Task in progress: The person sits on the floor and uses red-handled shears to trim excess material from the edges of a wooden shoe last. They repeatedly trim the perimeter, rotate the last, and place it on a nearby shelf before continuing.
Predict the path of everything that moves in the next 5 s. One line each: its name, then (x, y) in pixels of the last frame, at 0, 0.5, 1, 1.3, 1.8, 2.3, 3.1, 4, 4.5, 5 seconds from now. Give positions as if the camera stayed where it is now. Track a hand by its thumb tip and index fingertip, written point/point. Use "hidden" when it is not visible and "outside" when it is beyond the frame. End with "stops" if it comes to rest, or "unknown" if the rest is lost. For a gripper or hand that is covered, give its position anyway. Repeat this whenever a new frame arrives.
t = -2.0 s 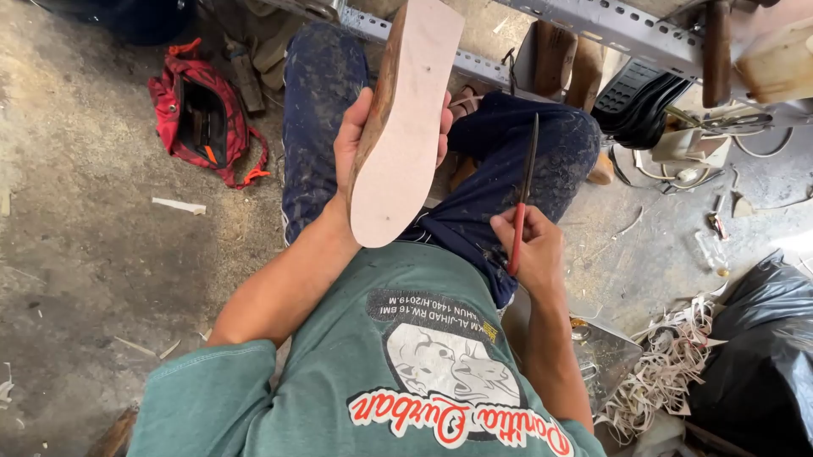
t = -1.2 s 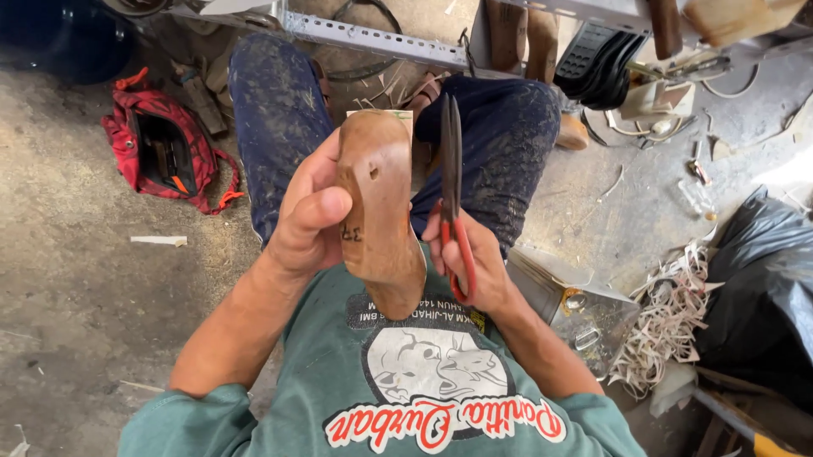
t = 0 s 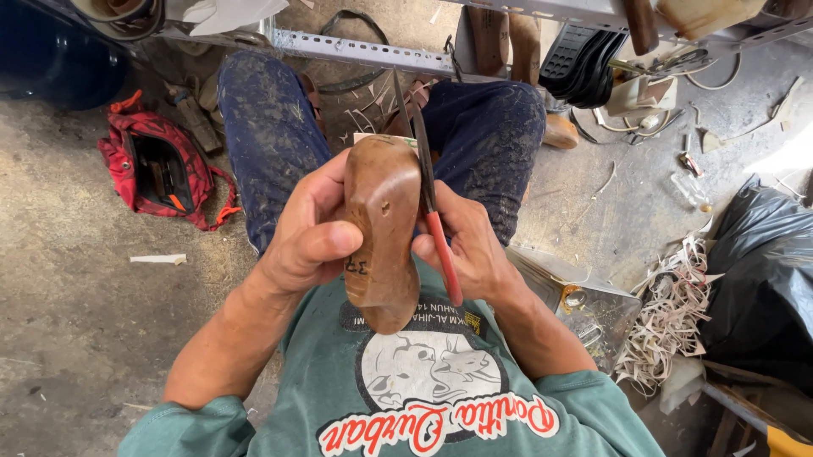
red-handled shears: (432, 212) (424, 229) (436, 243) (447, 246) (458, 255) (474, 264) (545, 127) (420, 190) (426, 200) (433, 209)
reddish-brown wooden shoe last with insole: (382, 231) (367, 230) (376, 252) (379, 257) (380, 271) (378, 283) (388, 200) (311, 116) (324, 132) (308, 126)
left hand: (361, 236)/(399, 169) (336, 270)/(386, 168) (341, 316)/(401, 209) (351, 327)/(403, 220) (372, 342)/(408, 228) (371, 349)/(402, 243) (339, 248)/(316, 138) (282, 143)/(319, 100) (292, 170)/(320, 121) (306, 187)/(315, 127)
right hand: (411, 234)/(418, 228) (404, 270)/(418, 221) (413, 295)/(451, 248) (425, 292)/(456, 246) (441, 302)/(487, 262) (461, 310)/(488, 264) (495, 166)/(493, 159) (391, 217)/(420, 195) (394, 231)/(432, 213) (407, 237)/(431, 226)

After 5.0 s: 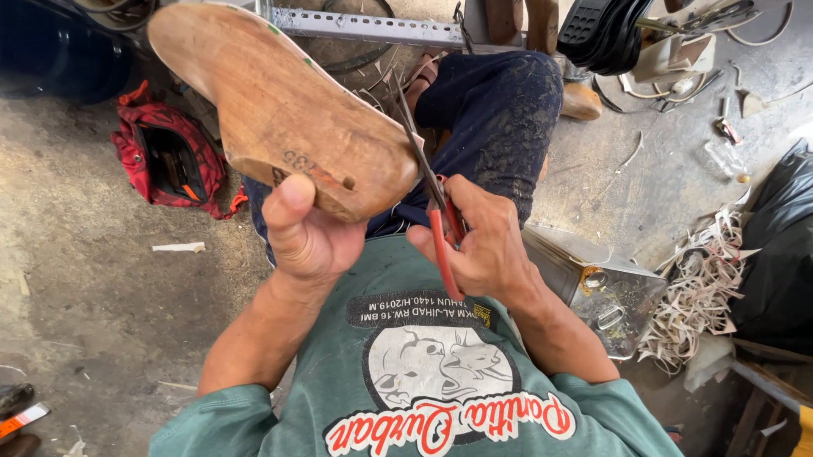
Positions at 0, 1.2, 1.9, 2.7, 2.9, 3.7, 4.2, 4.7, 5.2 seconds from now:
red-handled shears: (436, 201) (442, 227) (446, 241) (427, 232) (431, 235) (437, 242) (439, 239) (444, 239) (444, 233)
reddish-brown wooden shoe last with insole: (299, 117) (315, 124) (322, 136) (324, 137) (322, 137) (324, 143) (337, 151) (345, 153) (355, 159)
left hand: (300, 182)/(306, 117) (335, 196)/(338, 125) (319, 208)/(328, 110) (302, 162)/(314, 96) (291, 153)/(341, 108) (295, 155)/(347, 108) (326, 176)/(363, 132) (323, 178)/(366, 134) (345, 196)/(376, 144)
right hand: (409, 232)/(435, 218) (421, 255)/(433, 251) (428, 257)/(448, 271) (409, 261)/(427, 269) (413, 259)/(442, 267) (419, 260)/(445, 271) (418, 262)/(450, 269) (418, 252)/(454, 269) (414, 245)/(440, 257)

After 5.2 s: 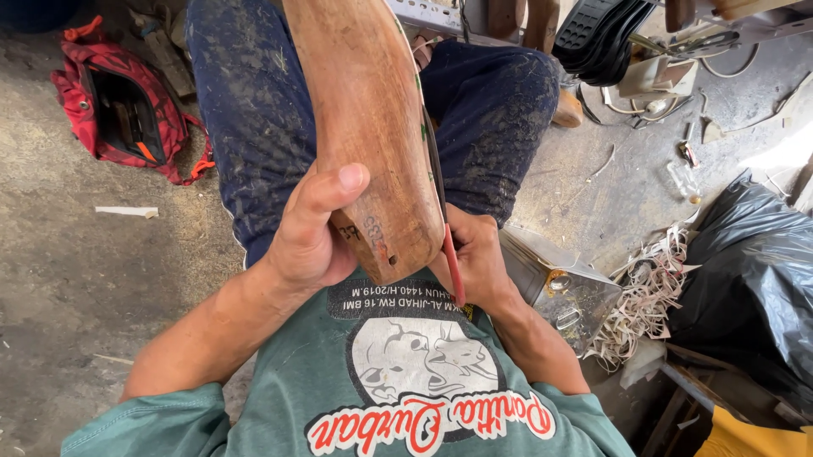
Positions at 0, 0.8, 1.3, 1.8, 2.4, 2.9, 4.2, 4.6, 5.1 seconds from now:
red-handled shears: (446, 226) (450, 211) (452, 200) (462, 183) (461, 184) (458, 183) (511, 139) stops
reddish-brown wooden shoe last with insole: (371, 137) (385, 138) (390, 143) (379, 138) (389, 142) (388, 146) (310, 78) (292, 65) hidden
left hand: (358, 177)/(394, 124) (379, 194)/(404, 138) (395, 207)/(419, 138) (382, 208)/(403, 125) (402, 227)/(403, 119) (397, 227)/(395, 119) (251, 89)/(357, 76) (234, 64)/(339, 31) unknown
right hand: (414, 236)/(438, 251) (418, 222)/(434, 238) (421, 216)/(430, 224) (428, 207)/(436, 211) (433, 200)/(444, 214) (431, 202)/(440, 206) (492, 137)/(523, 139) (495, 138)/(521, 138) (499, 139)/(522, 137)

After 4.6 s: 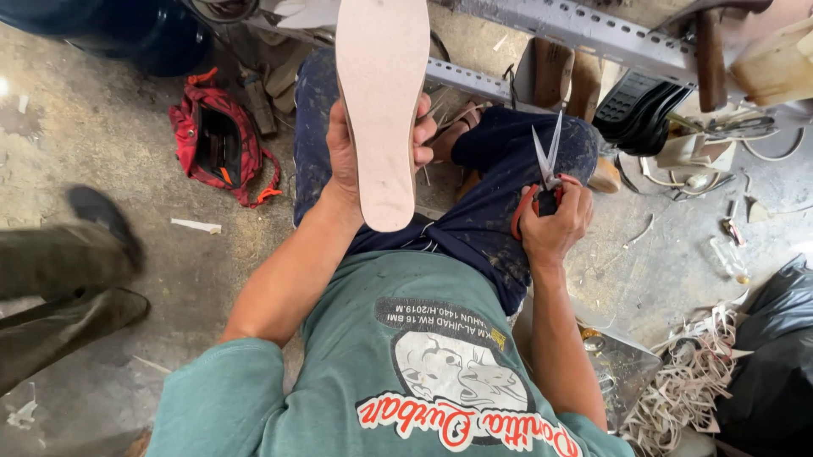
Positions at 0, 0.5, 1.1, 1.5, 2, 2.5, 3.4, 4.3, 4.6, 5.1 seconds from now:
red-handled shears: (547, 185) (546, 184) (552, 183) (561, 184) (539, 159) (501, 212) (450, 258) (466, 251) (471, 236) (476, 238)
reddish-brown wooden shoe last with insole: (382, 108) outside outside outside hidden hidden hidden hidden hidden hidden
yellowish wooden shoe last with insole: hidden hidden outside outside (474, 158) (425, 215) (402, 253) (411, 257) (418, 254) (411, 249)
left hand: (341, 104)/(419, 87) outside outside outside (469, 260)/(440, 162) (434, 151)/(435, 136) (402, 186)/(408, 174) (420, 189)/(427, 178) (434, 187)/(439, 177) (436, 205)/(440, 181)
right hand: (534, 186)/(557, 187) (537, 187)/(558, 186) (539, 187)/(560, 185) (530, 201)/(539, 191) (510, 170)/(467, 165) (465, 234)/(457, 223) (434, 277)/(445, 269) (444, 264)/(459, 264) (452, 248)/(468, 250) (457, 249)/(470, 228)

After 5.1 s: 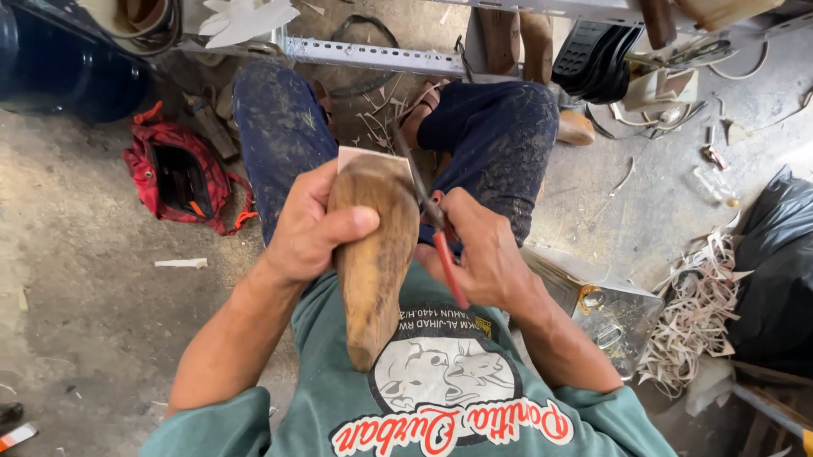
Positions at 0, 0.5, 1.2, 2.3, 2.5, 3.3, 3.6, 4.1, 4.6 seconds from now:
red-handled shears: (438, 228) (442, 245) (478, 236) (527, 214) (469, 198) (473, 269) (491, 244) (494, 183) (437, 211)
yellowish wooden shoe last with insole: (375, 254) (384, 267) (395, 278) (377, 285) (383, 280) (373, 292) (383, 289) (339, 170) (247, 152)
left hand: (380, 210)/(381, 184) (386, 237)/(392, 203) (416, 263)/(437, 210) (415, 274)/(431, 234) (428, 261)/(431, 222) (409, 301)/(422, 250) (420, 284)/(428, 242) (387, 236)/(377, 199) (350, 186)/(328, 136)
right hand: (421, 244)/(432, 220) (434, 256)/(453, 249) (452, 259)/(490, 246) (503, 252)/(501, 222) (456, 250)/(449, 230) (461, 329)/(474, 261) (465, 287)/(480, 251) (434, 219)/(435, 212) (419, 246)/(416, 230)

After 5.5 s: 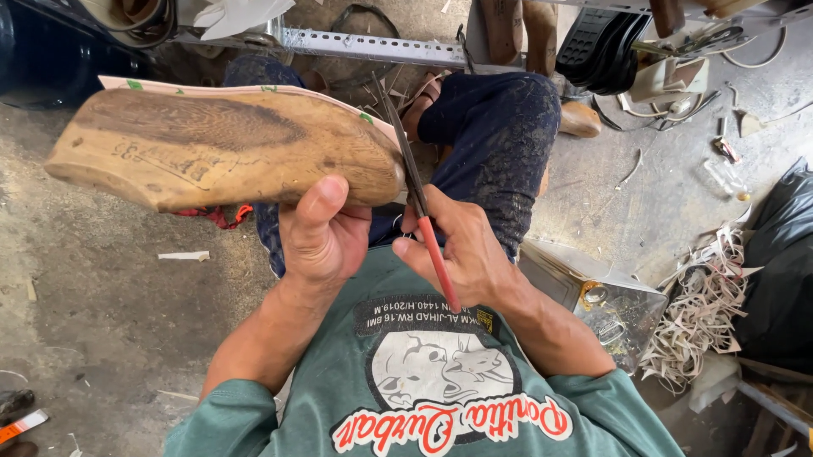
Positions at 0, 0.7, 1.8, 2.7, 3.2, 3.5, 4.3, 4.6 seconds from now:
red-handled shears: (422, 213) (432, 233) (430, 246) (435, 248) (432, 244) (435, 242) (440, 245) (431, 241)
yellowish wooden shoe last with insole: (231, 147) (210, 133) (220, 136) (249, 141) (268, 147) (273, 148) (284, 157) (320, 159)
left hand: (340, 180)/(314, 121) (344, 201)/(314, 132) (359, 235)/(346, 175) (368, 255)/(370, 230) (369, 266)/(376, 237) (368, 270)/(376, 244) (362, 288)/(378, 259) (259, 150)/(306, 96)
right hand: (395, 244)/(404, 228) (415, 262)/(425, 265) (413, 274)/(426, 277) (419, 275)/(430, 278) (419, 268)/(431, 269) (420, 270)/(428, 264) (433, 273)/(447, 275) (425, 269)/(436, 278)

